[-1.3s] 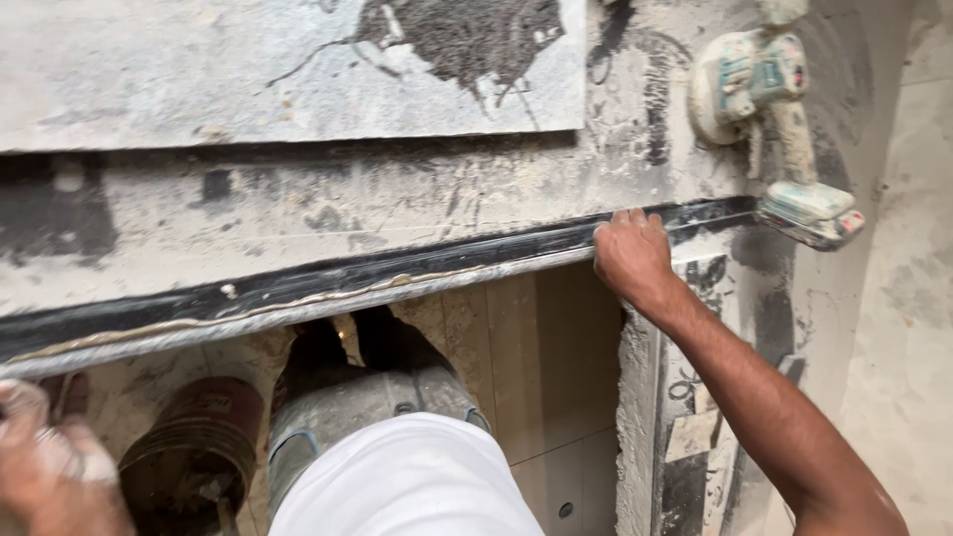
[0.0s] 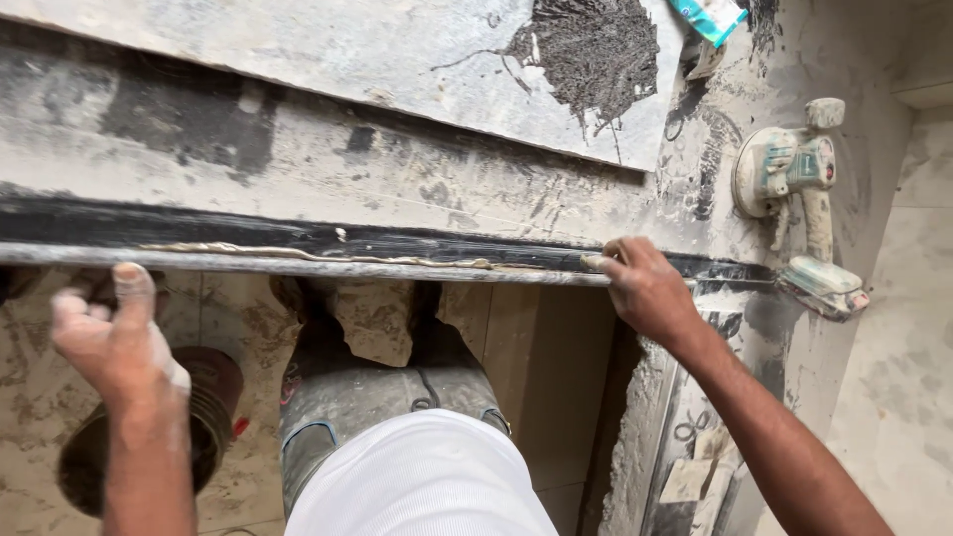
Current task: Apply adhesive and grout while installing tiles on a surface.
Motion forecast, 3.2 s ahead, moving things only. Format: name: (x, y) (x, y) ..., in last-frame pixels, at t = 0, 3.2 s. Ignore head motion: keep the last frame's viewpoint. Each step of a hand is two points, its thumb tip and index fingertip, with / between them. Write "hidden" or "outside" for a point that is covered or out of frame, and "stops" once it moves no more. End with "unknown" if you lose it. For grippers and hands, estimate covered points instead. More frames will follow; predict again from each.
left hand: (135, 270)/(112, 284) (163, 244)/(136, 243)
right hand: (606, 277)/(588, 264) (641, 320)/(634, 284)

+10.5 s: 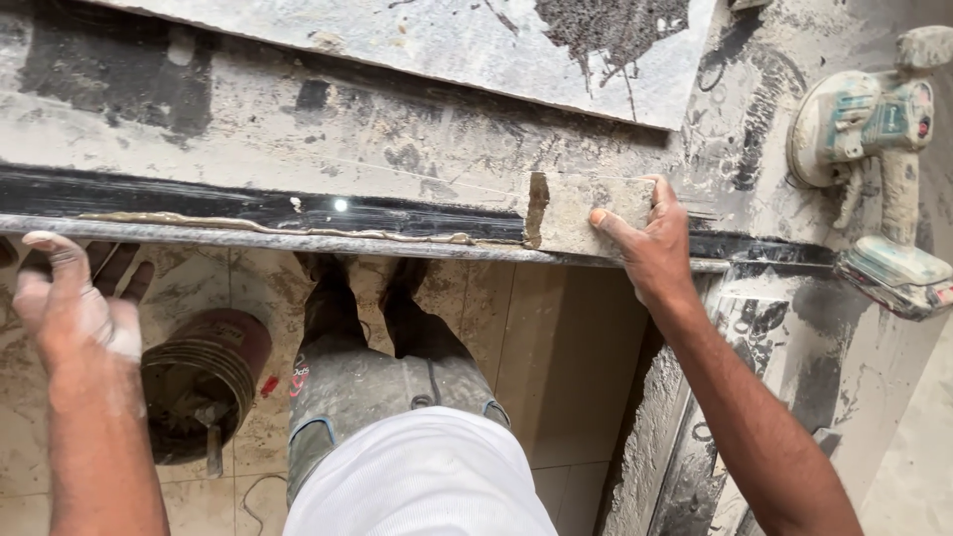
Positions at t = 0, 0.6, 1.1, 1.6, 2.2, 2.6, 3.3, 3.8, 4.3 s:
small rectangular tile piece used as a scraper: (591, 213) (488, 195) (383, 167) (284, 147) (165, 127) (81, 113) outside outside outside
left hand: (60, 234)/(56, 240) (61, 229)/(47, 258) (9, 213)/(22, 206) outside/(31, 207) outside outside/(50, 204) outside outside/(24, 198) outside/(41, 253)
right hand: (596, 213)/(619, 190) (492, 197)/(517, 167) (383, 169)/(411, 139) (276, 151)/(317, 114) (152, 134)/(206, 95) (55, 116)/(131, 79) outside outside outside

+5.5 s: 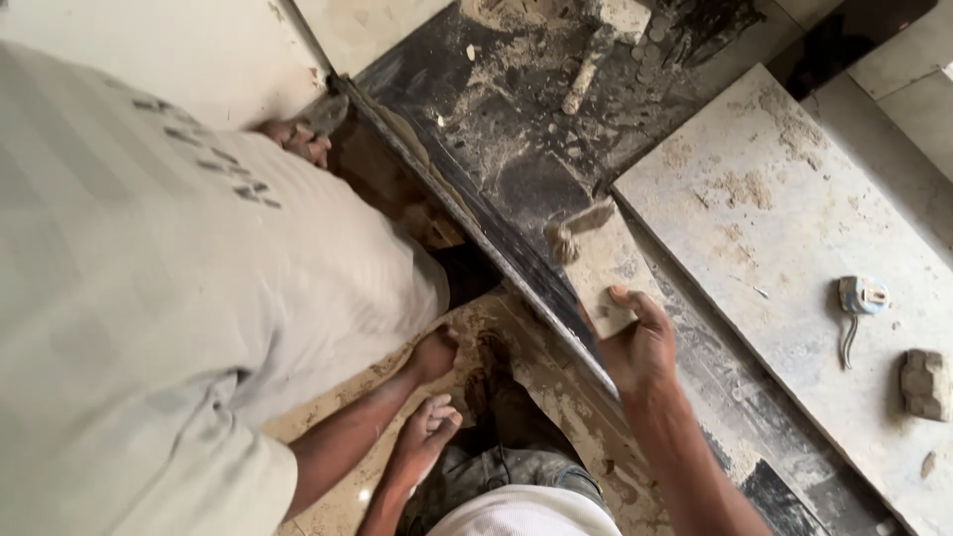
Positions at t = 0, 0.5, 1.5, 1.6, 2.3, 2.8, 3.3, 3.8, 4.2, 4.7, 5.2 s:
small rectangular tile piece used as a scraper: (605, 266) (587, 250) (477, 164) (470, 156) (444, 132) (422, 133) (441, 141) (514, 199) (482, 233) (460, 208) (415, 173)
left hand: (461, 412)/(447, 398) (496, 364)/(483, 355) (528, 303)/(503, 273) (532, 301)/(509, 271) (523, 288)/(521, 281) (500, 283)/(496, 274) (473, 275)/(484, 268) (392, 283)/(397, 271) (365, 281)/(369, 266) (370, 261)/(366, 254) (362, 255)/(355, 251)
right hand: (624, 295)/(620, 290) (606, 256)/(611, 257) (488, 175)/(495, 179) (482, 167)/(490, 179) (452, 141)/(465, 153) (438, 150)/(455, 167) (457, 150)/(449, 158) (506, 219)/(506, 207) (466, 248)/(489, 231) (449, 222)/(447, 217) (413, 189)/(425, 168)

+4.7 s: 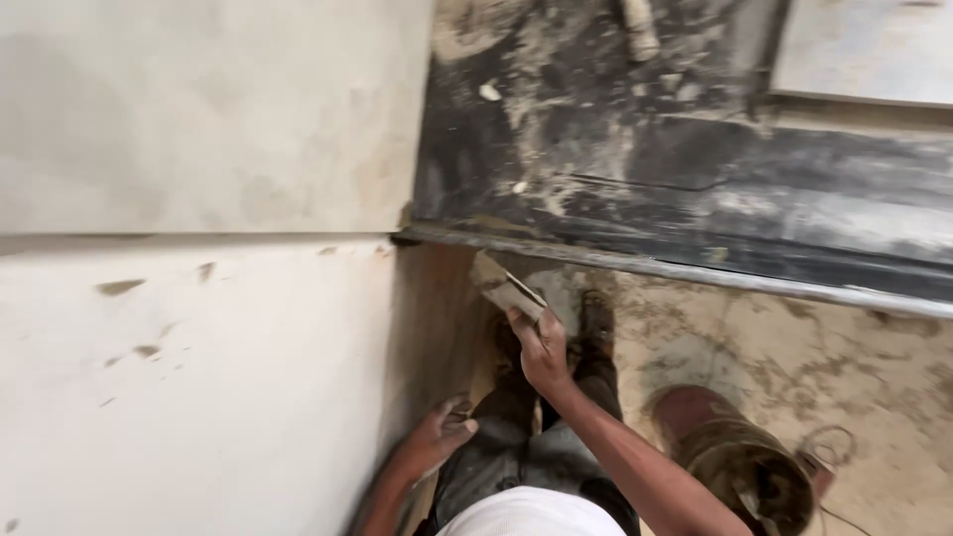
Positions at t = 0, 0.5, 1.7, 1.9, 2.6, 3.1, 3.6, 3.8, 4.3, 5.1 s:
small rectangular tile piece used as a scraper: (508, 287) (432, 280) (432, 270) (420, 260) (407, 263) (423, 251) (422, 258) (447, 244) (425, 250) (436, 249)
left hand: (476, 422)/(465, 399) (463, 412)/(453, 399) (458, 394)/(445, 371) (457, 393)/(445, 371) (455, 395)/(443, 373) (456, 411)/(442, 388) (472, 391)/(461, 370) (465, 386)/(455, 360) (460, 376)/(450, 354) (422, 195)/(400, 162)
right hand: (512, 315)/(504, 309) (444, 294)/(435, 268) (430, 287)/(430, 288) (419, 268)/(423, 282) (413, 283)/(413, 268) (444, 262)/(431, 234) (441, 284)/(426, 247) (445, 259)/(454, 242) (431, 261)/(443, 274) (450, 262)/(443, 231)

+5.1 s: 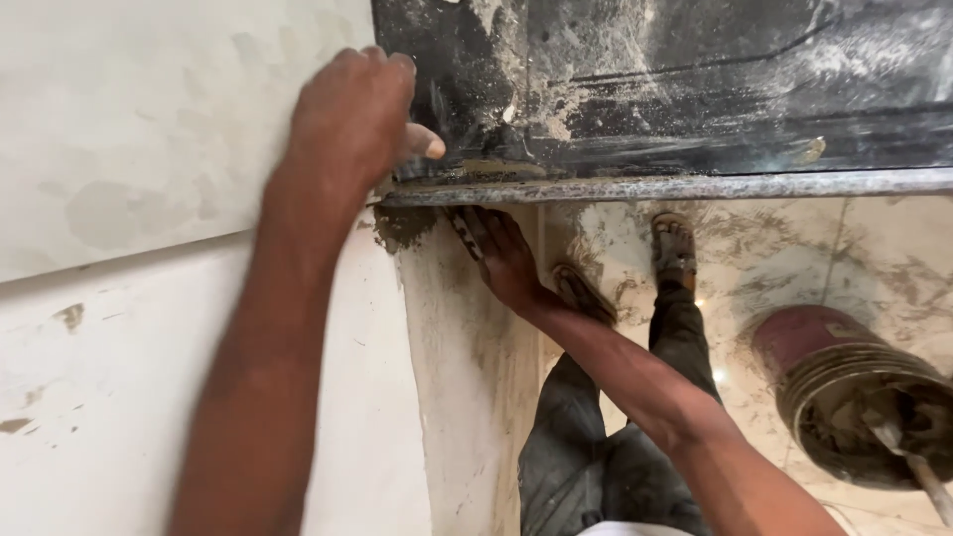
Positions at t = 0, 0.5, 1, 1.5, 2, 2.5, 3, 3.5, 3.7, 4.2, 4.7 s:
small rectangular tile piece used as a scraper: (465, 234) (435, 250) (473, 242) (412, 265) (476, 251) (451, 241) (477, 230) (424, 249) (419, 285) (842, 240) (626, 130)
left hand: (435, 160)/(391, 114) (442, 143)/(408, 94) (438, 136)/(425, 89) (452, 148)/(431, 98) (427, 154)/(412, 112) (440, 143)/(425, 93) (426, 132)/(412, 95) (440, 146)/(426, 99) (446, 150)/(430, 106) (429, 163)/(421, 116) (409, 182)/(411, 146)
right hand: (486, 247)/(469, 207) (464, 263)/(445, 224) (486, 264)/(489, 259) (436, 288)/(427, 276) (491, 262)/(481, 230) (478, 268)/(465, 237) (484, 244)/(483, 233) (443, 272)/(439, 274) (449, 302)/(431, 273) (825, 274)/(788, 258) (683, 130)/(625, 100)

